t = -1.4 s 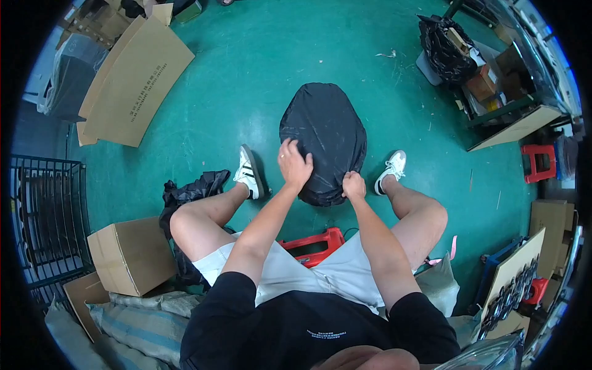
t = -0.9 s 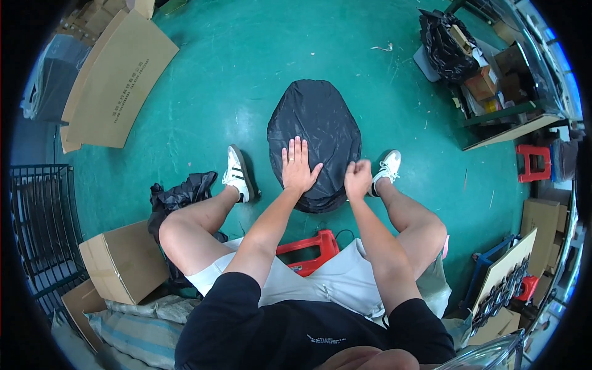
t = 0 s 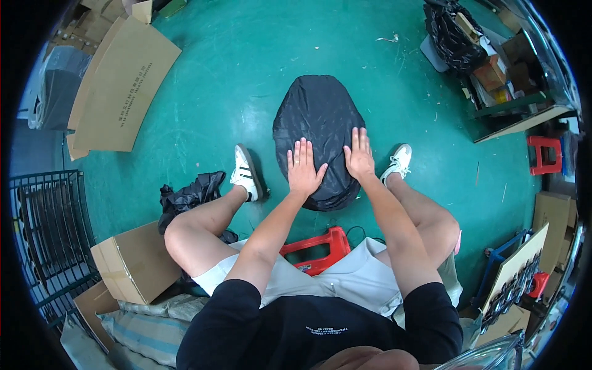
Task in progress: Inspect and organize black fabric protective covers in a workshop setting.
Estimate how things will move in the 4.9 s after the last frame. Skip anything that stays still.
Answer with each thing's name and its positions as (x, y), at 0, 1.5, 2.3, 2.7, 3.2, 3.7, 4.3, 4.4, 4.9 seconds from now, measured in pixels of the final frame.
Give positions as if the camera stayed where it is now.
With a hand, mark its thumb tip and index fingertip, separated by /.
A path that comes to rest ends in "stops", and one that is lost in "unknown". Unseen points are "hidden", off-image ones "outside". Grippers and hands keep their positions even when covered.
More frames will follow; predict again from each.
black fabric cover: (319, 135) (321, 182) stops
black fabric cover: hidden hidden (174, 240) (141, 234) (355, 208) (346, 198) (326, 155) (328, 134) (337, 111)
left hand: (325, 165)/(308, 142) (221, 243)/(210, 241) (162, 241)/(158, 240) (124, 220)/(114, 214) (352, 277)/(357, 283) (284, 194)/(294, 192) (261, 146)/(269, 120) (272, 125)/(277, 104) (313, 89)/(309, 82)
right hand: (344, 147)/(354, 126) (434, 169)/(433, 168) (415, 163)/(414, 155) (386, 161)/(384, 152) (366, 145)/(344, 146) (382, 160)/(364, 163) (431, 115)/(382, 112) (421, 95)/(378, 90) (397, 124)/(382, 95)

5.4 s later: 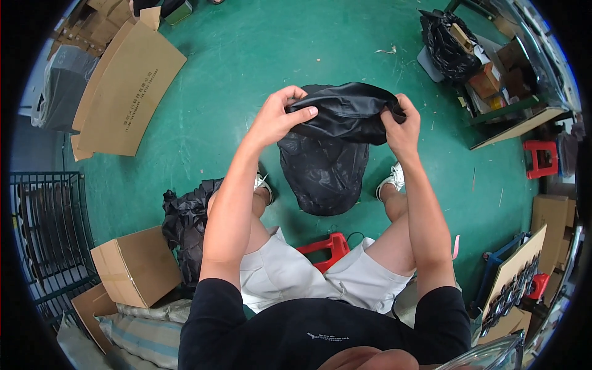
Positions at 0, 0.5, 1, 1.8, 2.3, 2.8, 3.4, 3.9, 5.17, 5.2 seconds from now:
black fabric cover: (344, 113) (321, 126) (324, 138) (328, 132) (334, 130) (342, 113) (345, 120) (341, 119) stops
left hand: (312, 113)/(305, 107) (294, 113)/(302, 111) (260, 123)/(296, 109) (288, 98)/(299, 95) (318, 115)/(296, 110) (300, 101)/(283, 107) (314, 121)/(313, 106) (296, 108)/(287, 103) (310, 115)/(303, 106) (311, 117)/(302, 108)
right hand: (383, 111)/(390, 114) (369, 117)/(368, 107) (394, 115)/(373, 96) (389, 117)/(371, 104) (366, 146)/(362, 121) (381, 116)/(388, 120) (387, 112)/(393, 111) (389, 110)/(394, 111) (380, 116)/(381, 103) (380, 116)/(380, 104)

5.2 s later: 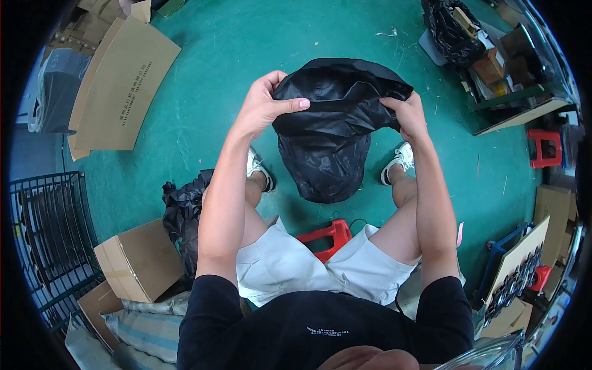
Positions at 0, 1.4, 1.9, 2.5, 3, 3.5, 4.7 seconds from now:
black fabric cover: (339, 98) (316, 89) (321, 96) (323, 94) (339, 102) (342, 89) (350, 88)
left hand: (308, 101)/(298, 91) (247, 69)/(247, 65) (243, 70)/(243, 67) (244, 72)/(242, 68) (284, 84)/(281, 87) (277, 80)/(274, 75) (282, 95)/(281, 74)
right hand: (381, 99)/(382, 87) (371, 89)/(375, 85) (374, 81)/(379, 81) (386, 85)/(394, 90) (383, 93)/(392, 83) (386, 83)/(398, 81) (402, 90)/(405, 83)

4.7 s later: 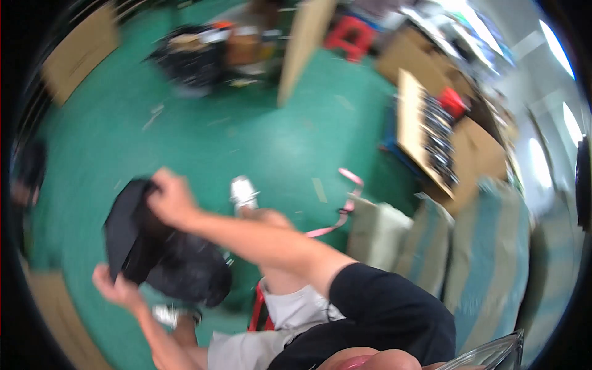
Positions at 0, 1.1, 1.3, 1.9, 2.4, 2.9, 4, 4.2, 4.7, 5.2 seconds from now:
black fabric cover: (135, 231) (122, 234) (122, 228) (142, 239) (140, 261) (136, 249) (160, 285) (159, 276) (148, 239) (149, 234)
left hand: (118, 276)/(103, 265) (95, 261)/(97, 267) (105, 263)/(111, 270) (120, 268)/(121, 254) (108, 258)/(110, 248) (116, 255)/(118, 246) (120, 259)/(122, 250) (120, 258)/(122, 249) (120, 262)/(121, 253) (116, 267)/(117, 260)
right hand: (156, 193)/(154, 183) (157, 198)/(148, 191) (157, 203)/(147, 194) (143, 273)/(142, 263) (153, 317)/(155, 303) (155, 315)/(154, 296) (176, 272)/(171, 277) (167, 269)/(161, 270) (253, 214)/(256, 212) (255, 219)/(259, 213)

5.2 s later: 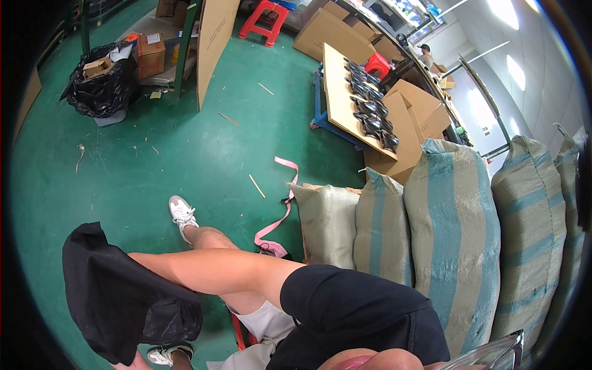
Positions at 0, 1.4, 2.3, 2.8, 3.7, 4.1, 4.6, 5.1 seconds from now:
black fabric cover: (107, 292) (97, 300) (100, 288) (98, 291) (94, 300) (96, 305) (86, 305) (86, 301)
left hand: (97, 335)/(95, 325) (88, 359)/(81, 349) (97, 340)/(89, 325) (94, 352)/(91, 331) (87, 335)/(78, 321) (89, 339)/(78, 328) (86, 339)/(75, 326) (85, 335)/(76, 324)
right hand: (195, 243)/(198, 234) (84, 231)/(78, 265) (88, 218)/(74, 237) (84, 229)/(72, 247) (92, 209)/(78, 239) (89, 217)/(78, 239) (87, 232)/(76, 244) (83, 235)/(74, 244)

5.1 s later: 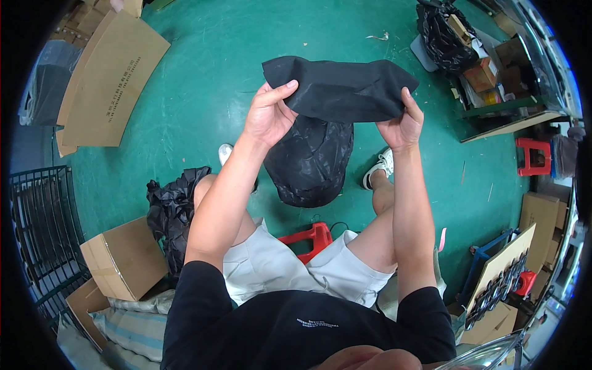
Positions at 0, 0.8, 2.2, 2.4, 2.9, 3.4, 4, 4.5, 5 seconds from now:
black fabric cover: (339, 90) (335, 94) (321, 97) (316, 38) (304, 107) (306, 129) stops
left hand: (293, 82)/(300, 69) (297, 84)/(298, 74) (288, 25)/(285, 30) outside/(275, 0) (282, 122)/(280, 125) (288, 162)/(288, 170) (282, 143)/(265, 135) (283, 103)/(265, 89) (281, 111)/(260, 105)
right hand: (407, 90)/(390, 75) (398, 87)/(383, 85) (365, 11)/(358, 19) outside (330, 123)/(324, 132) (334, 164)/(330, 170) (327, 166)/(328, 175) (328, 171)/(328, 181) (334, 172)/(335, 182)

